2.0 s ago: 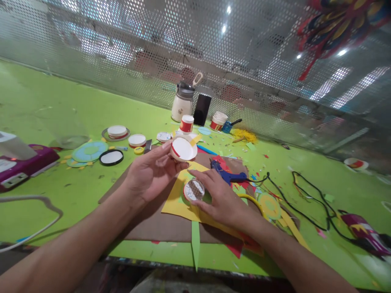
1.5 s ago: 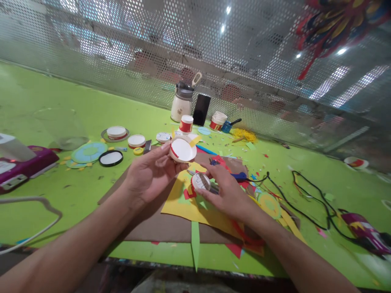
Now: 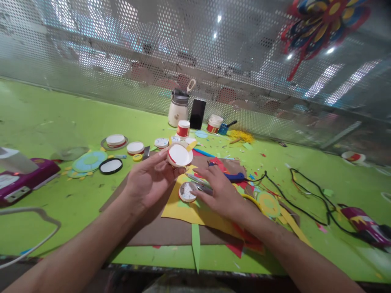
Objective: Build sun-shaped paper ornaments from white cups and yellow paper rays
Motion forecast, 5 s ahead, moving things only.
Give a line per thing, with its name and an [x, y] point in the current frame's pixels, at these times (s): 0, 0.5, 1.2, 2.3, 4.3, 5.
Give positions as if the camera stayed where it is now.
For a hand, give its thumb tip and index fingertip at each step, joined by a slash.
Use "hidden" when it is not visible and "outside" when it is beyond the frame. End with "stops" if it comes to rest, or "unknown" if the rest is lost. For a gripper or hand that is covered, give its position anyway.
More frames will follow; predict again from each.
white paper cup base with yellow rays: [180, 155] [188, 162] [203, 173] [192, 170] [178, 153] [173, 150]
left hand: [169, 150]/[175, 146] [179, 158]/[185, 153] [192, 169]/[201, 161] [182, 165]/[193, 158] [169, 149]/[173, 148] [163, 145]/[172, 142]
right hand: [194, 191]/[192, 173] [204, 179]/[205, 159] [198, 188]/[221, 144] [220, 162]/[215, 162] [228, 163]/[231, 172] [205, 202]/[208, 205]

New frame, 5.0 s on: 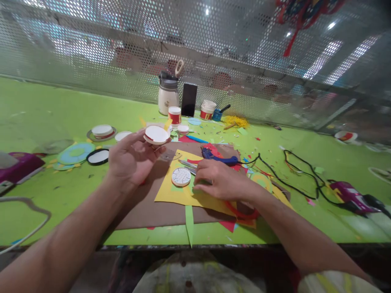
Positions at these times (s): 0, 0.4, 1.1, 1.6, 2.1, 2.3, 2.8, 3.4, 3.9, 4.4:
white paper cup base with yellow rays: [157, 135] [155, 134] [107, 111] [153, 133] [136, 126] [125, 121] [143, 128] [149, 131] stops
left hand: [145, 130]/[156, 127] [143, 129]/[153, 126] [82, 106]/[111, 102] [139, 129]/[151, 126] [126, 121]/[129, 118] [113, 118]/[116, 117] [130, 123]/[138, 121] [137, 125]/[150, 121] stops
right hand: [195, 186]/[198, 188] [196, 170]/[198, 173] [217, 144]/[215, 148] [215, 147]/[212, 147] [214, 148]/[212, 149] [216, 147]/[213, 148] [216, 145]/[218, 153] [218, 144]/[217, 148] [227, 134]/[228, 149] [224, 138]/[223, 148]

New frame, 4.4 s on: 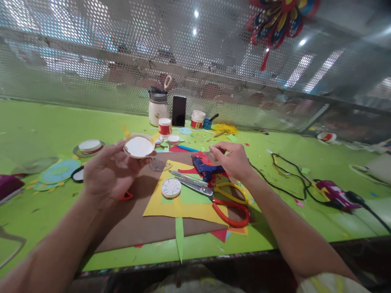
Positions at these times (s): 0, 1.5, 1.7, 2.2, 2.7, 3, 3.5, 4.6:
white paper cup base with yellow rays: [139, 147] [147, 152] [149, 153] [150, 142] [155, 142] [167, 151] [166, 153] [152, 149]
left hand: [125, 141]/[137, 139] [137, 148]/[147, 143] [139, 149]/[149, 144] [139, 136]/[150, 132] [147, 136]/[155, 132] [155, 147]/[161, 141] [156, 148]/[163, 141] [142, 145]/[149, 141]
right hand: [211, 148]/[211, 157] [216, 151]/[216, 155] [221, 159]/[216, 161] [221, 153]/[215, 152] [216, 151]/[214, 154] [217, 152]/[215, 156] [213, 154]/[211, 158] [180, 190]/[181, 178]

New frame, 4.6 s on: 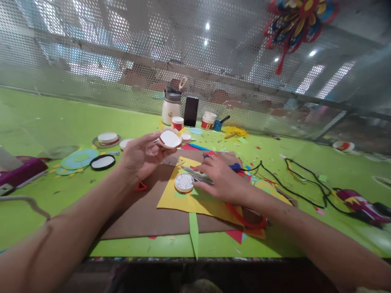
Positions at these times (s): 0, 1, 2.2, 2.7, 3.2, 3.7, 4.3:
white paper cup base with yellow rays: [170, 139] [169, 140] [176, 144] [174, 138] [122, 100] [183, 144] [185, 146]
round cup bottom with drawn clock face: [184, 183] [198, 170] [185, 182] stops
blue hot glue gun: [219, 164] [219, 164] [219, 164] [219, 164] [216, 165] [218, 162] [227, 144]
left hand: [161, 134]/[168, 131] [162, 135]/[167, 132] [169, 138]/[174, 135] [167, 134]/[168, 130] [112, 99]/[115, 87] [174, 139]/[177, 133] [178, 144]/[183, 137]
right hand: [194, 183]/[194, 172] [198, 180]/[200, 165] [190, 183]/[194, 168] [231, 149]/[229, 152] [231, 174]/[216, 167] [227, 171]/[217, 164] [230, 158]/[224, 155]

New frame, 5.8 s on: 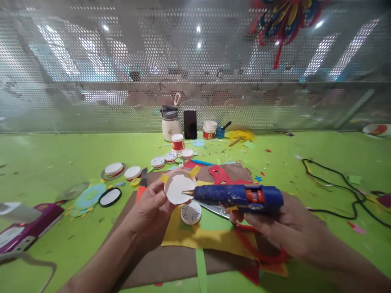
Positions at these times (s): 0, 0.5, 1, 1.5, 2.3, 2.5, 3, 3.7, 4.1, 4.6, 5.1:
blue hot glue gun: [238, 198] [236, 191] [233, 192] [233, 193] [233, 195] [232, 195] [234, 194] [235, 197] [234, 197] [236, 196] [249, 191]
left hand: [167, 191]/[180, 173] [174, 191]/[177, 168] [177, 192]/[179, 170] [180, 194]/[181, 172] [183, 196]/[185, 173] [183, 198]/[185, 173] [183, 198]/[187, 174] [183, 196]/[186, 173] [183, 200]/[187, 176] [184, 199]/[188, 175] [179, 193]/[184, 172]
right hand: [245, 219]/[236, 215] [244, 209]/[242, 212] [243, 208]/[239, 207] [245, 208]/[238, 206] [245, 209]/[240, 206] [245, 209]/[236, 202] [246, 208]/[240, 206] [245, 212]/[233, 197] [244, 212]/[233, 200] [246, 210]/[245, 212] [258, 209]/[246, 198]

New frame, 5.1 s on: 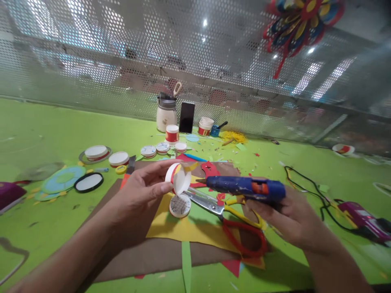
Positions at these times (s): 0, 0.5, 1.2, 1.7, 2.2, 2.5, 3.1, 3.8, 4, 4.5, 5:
white paper cup base with yellow rays: [178, 178] [175, 170] [173, 167] [164, 159] [82, 129] [150, 159] [160, 162] [160, 158] [161, 159] [163, 163] [110, 143]
blue hot glue gun: [244, 188] [235, 162] [218, 175] [216, 178] stops
left hand: [175, 184]/[180, 163] [169, 170]/[172, 156] [167, 167]/[169, 155] [158, 159]/[161, 150] [49, 125]/[82, 119] [135, 157]/[143, 148] [152, 158]/[157, 151] [148, 154]/[158, 150] [149, 156]/[158, 150] [152, 160]/[159, 150] [89, 140]/[112, 127]
right hand: [250, 206]/[240, 194] [237, 171]/[232, 160] [230, 177]/[223, 168] [205, 178]/[206, 183] [187, 177]/[188, 182] [211, 154]/[211, 159] [232, 165]/[229, 169] [223, 192]/[223, 196] [224, 191]/[223, 195] [227, 184]/[224, 188] [212, 197]/[213, 202]

